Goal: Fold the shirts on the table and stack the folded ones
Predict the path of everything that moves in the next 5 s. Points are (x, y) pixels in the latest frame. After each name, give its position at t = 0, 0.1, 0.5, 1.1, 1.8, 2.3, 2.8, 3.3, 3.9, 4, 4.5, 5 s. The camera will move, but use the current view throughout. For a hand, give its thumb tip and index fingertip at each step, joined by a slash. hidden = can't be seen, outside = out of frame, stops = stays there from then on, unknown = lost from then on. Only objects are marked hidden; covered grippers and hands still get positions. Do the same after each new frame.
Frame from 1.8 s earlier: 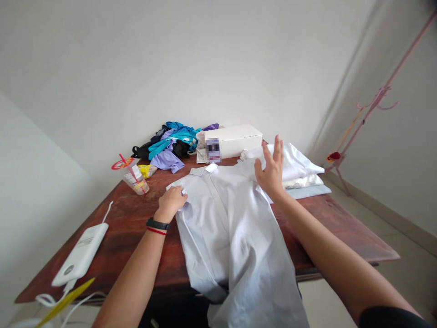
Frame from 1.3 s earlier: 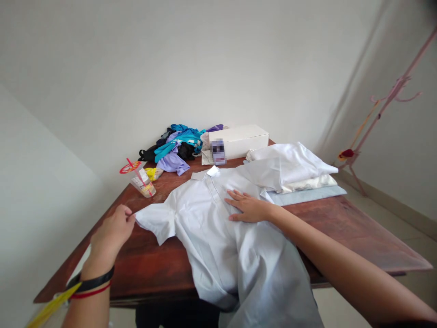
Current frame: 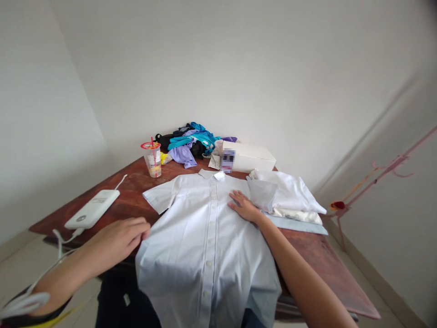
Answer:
pale blue-grey button-up shirt: (208, 239) (207, 239) (209, 237) (203, 236) (196, 231) stops
left hand: (143, 235)/(144, 242) (177, 221)/(183, 223) (211, 200)/(205, 190) (197, 186)/(195, 181) (195, 183)/(193, 175) (192, 182)/(191, 175) (192, 181)/(192, 177) (208, 200)/(212, 195) (209, 198)/(213, 200) stops
right hand: (228, 204)/(229, 194) (227, 204)/(229, 195) (228, 205)/(229, 195) (228, 208)/(228, 197) (230, 203)/(231, 196) (229, 206)/(229, 197) (229, 201)/(224, 198) (223, 211)/(217, 205) (227, 209)/(222, 202) (233, 203)/(229, 198) (241, 195)/(235, 188) (274, 187)/(271, 182)

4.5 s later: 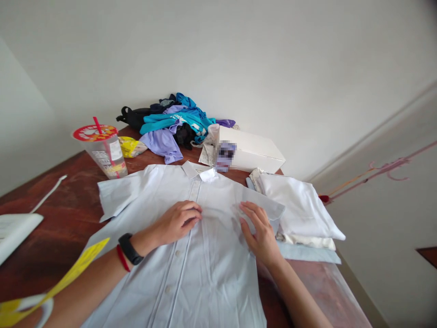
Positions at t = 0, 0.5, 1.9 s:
white collared shirt: (299, 207) (299, 207) (294, 196)
right hand: (244, 221)/(236, 209) (289, 207)/(282, 197) (305, 206)/(307, 196)

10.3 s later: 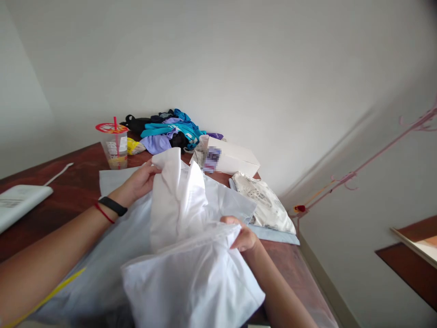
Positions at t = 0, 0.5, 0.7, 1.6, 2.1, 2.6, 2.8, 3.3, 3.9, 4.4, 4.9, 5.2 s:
white collared shirt: (188, 246) (185, 248) (185, 248) (184, 255) stops
right hand: (227, 247)/(223, 234) (204, 221)/(217, 235) (202, 218)/(208, 220) (195, 233)/(186, 211) (202, 217)/(205, 225) (219, 208)/(234, 217) (218, 211)/(230, 220) (217, 211)/(228, 222) stops

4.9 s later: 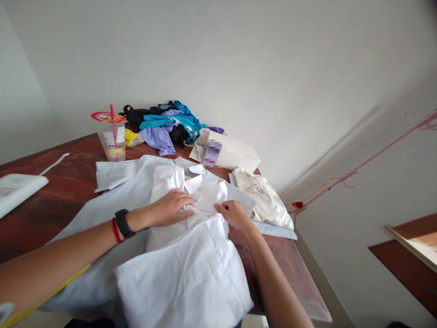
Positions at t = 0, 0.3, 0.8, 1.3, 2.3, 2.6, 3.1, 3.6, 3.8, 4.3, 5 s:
white collared shirt: (186, 246) (187, 246) (187, 247) (187, 247) (187, 246) (187, 247) (187, 247) (186, 248) (187, 247) (198, 243) (198, 247)
right hand: (216, 205)/(227, 217) (216, 205)/(227, 217) (216, 205)/(227, 217) (216, 205)/(226, 217) (216, 205)/(227, 217) (216, 205)/(227, 217) (216, 205)/(227, 217) (199, 223)/(196, 221) (202, 220)/(205, 224) (245, 185)/(246, 200) (218, 219)/(219, 222)

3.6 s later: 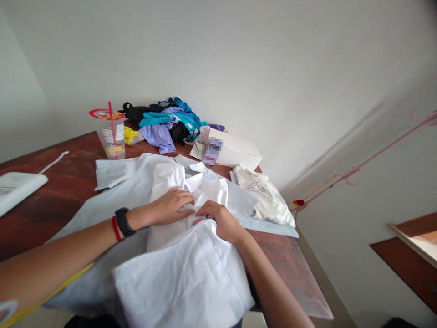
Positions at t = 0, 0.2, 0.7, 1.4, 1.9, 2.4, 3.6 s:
white collared shirt: (186, 246) (187, 246) (198, 242) (198, 245) (197, 245) (198, 245) (205, 245)
right hand: (199, 222)/(196, 220) (202, 219)/(205, 222) (246, 183)/(247, 199) (218, 218)/(219, 220) (216, 206)/(217, 203) (214, 210)/(212, 196) (225, 206)/(234, 217)

